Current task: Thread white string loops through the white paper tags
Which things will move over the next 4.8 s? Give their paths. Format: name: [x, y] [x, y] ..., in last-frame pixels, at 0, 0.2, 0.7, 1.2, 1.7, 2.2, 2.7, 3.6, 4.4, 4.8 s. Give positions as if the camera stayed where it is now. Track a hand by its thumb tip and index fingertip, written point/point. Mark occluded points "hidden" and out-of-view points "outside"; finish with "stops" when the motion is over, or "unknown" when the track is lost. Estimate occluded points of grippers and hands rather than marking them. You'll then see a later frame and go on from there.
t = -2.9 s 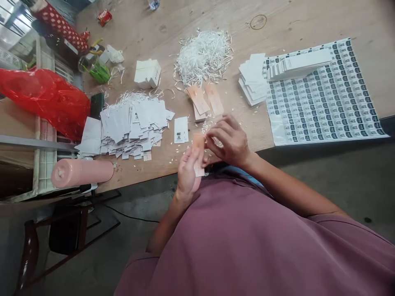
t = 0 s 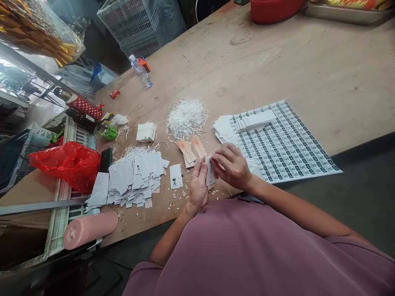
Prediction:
white and orange tag pair: [210, 172] [209, 173] [205, 176] [206, 174] [217, 189] [209, 174] [211, 176] [213, 177] [218, 176] [220, 176]
white string loop: hidden hidden [208, 162] [206, 162] [212, 169] [210, 167] [211, 169] [217, 172] [220, 173] [222, 171]
left hand: [206, 162]/[208, 158] [208, 163]/[210, 160] [209, 166]/[209, 159] [205, 166]/[206, 162] [211, 174]/[216, 173] [207, 169]/[210, 171] [209, 167]/[210, 165] [199, 169]/[196, 173] [203, 170]/[200, 173] [214, 171]/[211, 172]
right hand: [212, 161]/[210, 164] [214, 162]/[209, 162] [212, 164]/[206, 164] [211, 162]/[207, 164] [216, 172]/[212, 174] [210, 174]/[208, 169] [211, 169]/[209, 173] [225, 170]/[222, 167] [230, 171]/[227, 167] [229, 170]/[227, 164]

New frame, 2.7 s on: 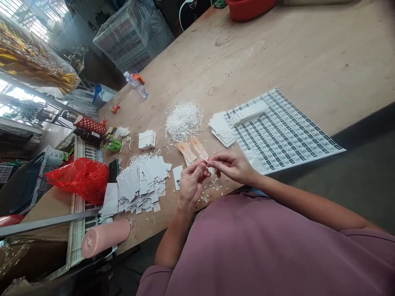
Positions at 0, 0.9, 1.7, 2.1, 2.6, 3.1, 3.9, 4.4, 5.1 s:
white and orange tag pair: [209, 172] [210, 172] [214, 170] [216, 169] [216, 171] hidden hidden hidden [180, 207]
white string loop: [208, 165] [213, 167] [216, 167] [218, 165] [219, 164] [220, 165] [220, 168] [213, 164] [169, 178]
left hand: [205, 163]/[207, 162] [195, 166]/[194, 171] [199, 166]/[198, 169] [209, 166]/[208, 168] [221, 166]/[217, 171] [222, 167]/[219, 171] [221, 172]/[222, 172] [211, 173]/[210, 173] [181, 204]/[174, 186]
right hand: [207, 164]/[208, 169] [221, 164]/[219, 162] [224, 164]/[222, 161] [224, 163]/[221, 158] [222, 165]/[220, 161] [224, 166]/[221, 164] [224, 170]/[220, 166] [213, 160]/[210, 158] [166, 174]/[165, 165]

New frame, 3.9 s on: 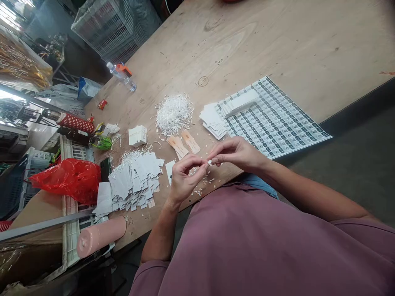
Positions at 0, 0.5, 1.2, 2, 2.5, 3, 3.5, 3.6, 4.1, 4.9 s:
white and orange tag pair: hidden hidden [171, 203] [126, 187] hidden hidden hidden hidden hidden hidden
white string loop: [209, 162] [202, 159] [158, 175] [107, 160] hidden hidden hidden hidden hidden hidden
white printed tag stack: [170, 171] [170, 171] [170, 171] [170, 171] [170, 171] [177, 175] [205, 162] [204, 160] [204, 158] [208, 155]
orange paper tag: [178, 147] [178, 147] [178, 147] [178, 147] [178, 147] [178, 147] [178, 147] [178, 146] [174, 160] [193, 165]
left hand: [211, 166]/[212, 166] [200, 167]/[200, 168] [170, 201]/[164, 183] [123, 186]/[119, 179] [131, 186]/[129, 180] [172, 175]/[173, 174] [178, 147]/[173, 140] [177, 146]/[172, 136] [180, 151]/[179, 150] [200, 154]/[203, 155]
right hand: [212, 164]/[209, 160] [201, 155]/[199, 153] [152, 172]/[152, 163] [110, 162]/[109, 165] [175, 177]/[170, 167] [178, 169]/[173, 169] [204, 152]/[203, 152] [205, 151]/[204, 152] [203, 144]/[205, 147] [199, 150]/[204, 150]

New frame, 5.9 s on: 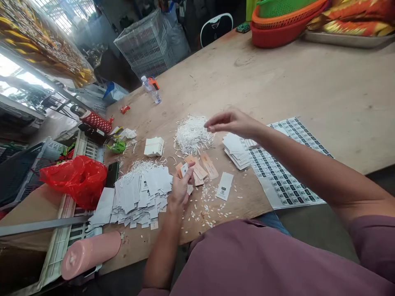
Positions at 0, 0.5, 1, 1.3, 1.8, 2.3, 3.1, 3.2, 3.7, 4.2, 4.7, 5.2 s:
white printed tag: [186, 175] [223, 171] [223, 182] [224, 184] [226, 189] [226, 188] [228, 189] [228, 189] [206, 190] [200, 187] [225, 195] [230, 203]
orange paper tag: [182, 173] [216, 169] [223, 178] [225, 179] [228, 184] [227, 183] [229, 184] [229, 184] [207, 186] [201, 183] [225, 194] [231, 206]
white string loop: [207, 132] [252, 157] [250, 182] [250, 187] [249, 192] [247, 190] [249, 193] [249, 193] [252, 187] [255, 187] [244, 198] [238, 194]
left hand: [195, 166]/[194, 162] [247, 169]/[246, 167] [250, 189]/[242, 186] [251, 188]/[241, 189] [250, 189]/[242, 197] [248, 189]/[243, 197] [252, 191]/[244, 196] [252, 191]/[243, 197] [224, 191]/[217, 196] [218, 189]/[211, 190] [248, 197]/[236, 201] [223, 178]/[238, 195]
right hand: [208, 130]/[207, 128] [260, 142]/[259, 141] [290, 158]/[288, 157] [272, 174]/[268, 164] [252, 193]/[247, 192] [252, 194]/[247, 192] [251, 193]/[250, 193] [251, 193]/[250, 193] [261, 188]/[261, 188] [264, 189]/[263, 189] [247, 200]/[243, 200] [244, 194]/[241, 196]

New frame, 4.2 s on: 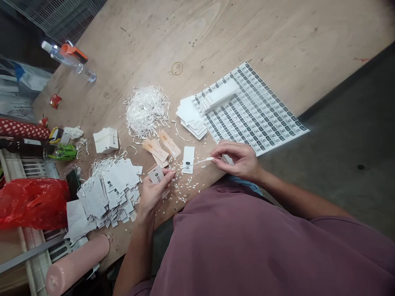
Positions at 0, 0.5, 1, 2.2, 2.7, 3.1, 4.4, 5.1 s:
white printed tag: [157, 176] [176, 178] [183, 185] [183, 177] [182, 187] [181, 186] [179, 202] [180, 196]
orange paper tag: [155, 173] [176, 178] [183, 187] hidden hidden hidden [173, 204] hidden
white string loop: [204, 160] [193, 176] [185, 175] [185, 170] [180, 173] [181, 171] [175, 193] [180, 190]
left hand: [175, 172]/[172, 173] [196, 175]/[191, 179] [170, 163]/[192, 173] [188, 176]/[183, 165] [188, 175]/[177, 171] [188, 176]/[176, 172] [150, 194]/[149, 194] [178, 196]/[179, 193]
right hand: [212, 159]/[212, 160] [196, 176]/[191, 179] [191, 173]/[187, 177] [185, 170]/[185, 175] [186, 173]/[183, 178] [180, 171]/[187, 175] [191, 196]/[188, 192] [181, 193]/[185, 188]

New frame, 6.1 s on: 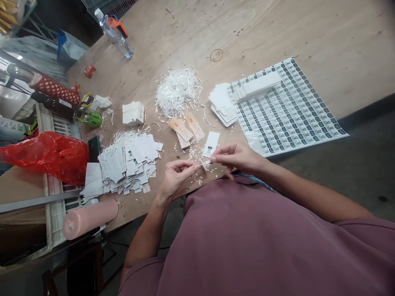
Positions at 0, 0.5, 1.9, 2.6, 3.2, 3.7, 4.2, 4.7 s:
white printed tag: [202, 168] [207, 152] [207, 155] [198, 163] [210, 159] [214, 153] hidden hidden
white string loop: [206, 164] [193, 162] [200, 159] [203, 155] [211, 147] [209, 145] [208, 149] [196, 169]
left hand: [199, 167]/[198, 168] [179, 170]/[178, 176] [189, 169]/[191, 174] [198, 156]/[194, 156] [212, 155]/[206, 157] [217, 152]/[209, 156] [211, 163]/[203, 159] [199, 175]/[195, 176]
right hand: [208, 164]/[210, 164] [212, 152]/[214, 153] [213, 142]/[219, 145] [206, 154]/[212, 153] [210, 155]/[214, 153] [212, 153]/[215, 156] [205, 160]/[204, 157] [193, 179]/[199, 175]

